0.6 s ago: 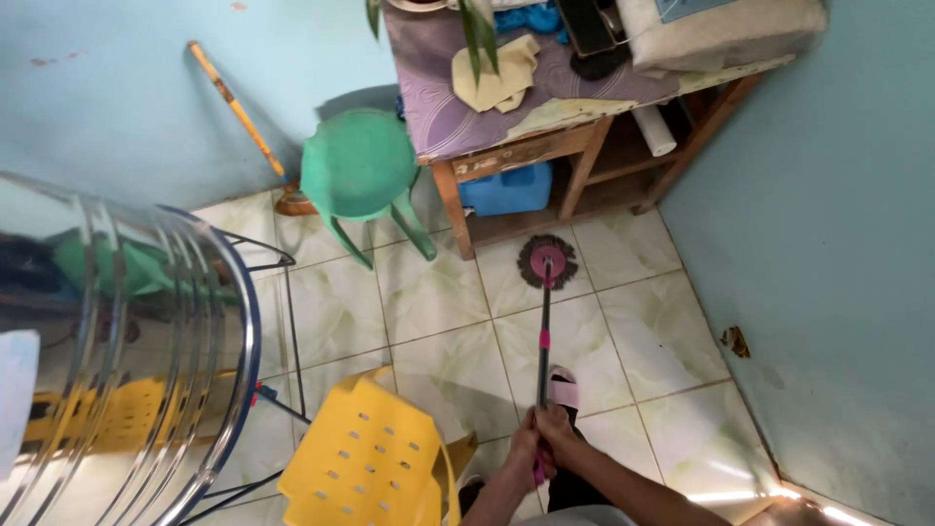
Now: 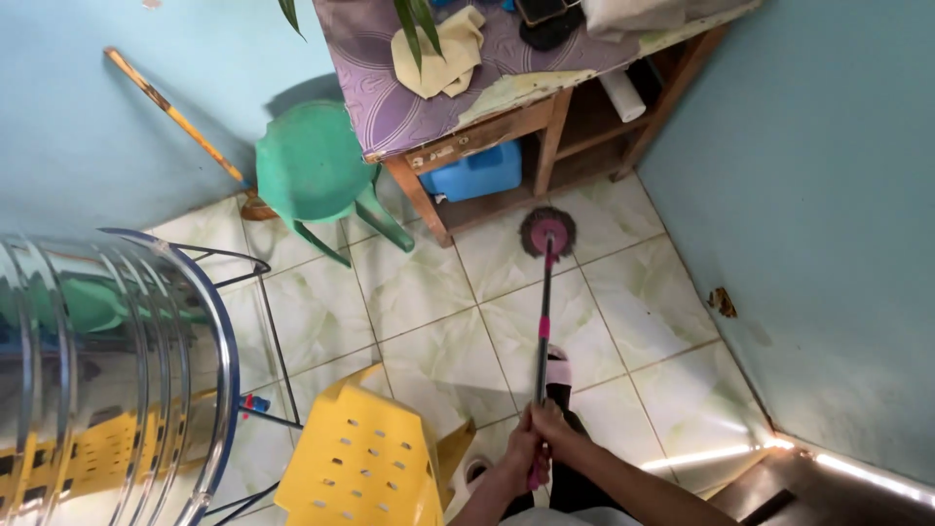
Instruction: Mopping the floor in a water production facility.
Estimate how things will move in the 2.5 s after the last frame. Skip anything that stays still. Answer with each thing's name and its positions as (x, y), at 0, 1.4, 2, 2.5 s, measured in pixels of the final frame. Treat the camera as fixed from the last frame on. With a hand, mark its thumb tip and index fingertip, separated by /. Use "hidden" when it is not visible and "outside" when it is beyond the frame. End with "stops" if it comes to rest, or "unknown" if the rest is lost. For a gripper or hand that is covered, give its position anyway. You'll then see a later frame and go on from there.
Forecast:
spin mop with pink head and handle: (545, 321) (606, 345) (673, 246) (714, 244)
left hand: (537, 418)/(531, 399) (577, 430)/(588, 437) (663, 317)/(670, 324) (711, 306)/(708, 317)
right hand: (533, 397)/(537, 401) (574, 414)/(571, 421) (645, 312)/(638, 320) (736, 350)/(720, 342)

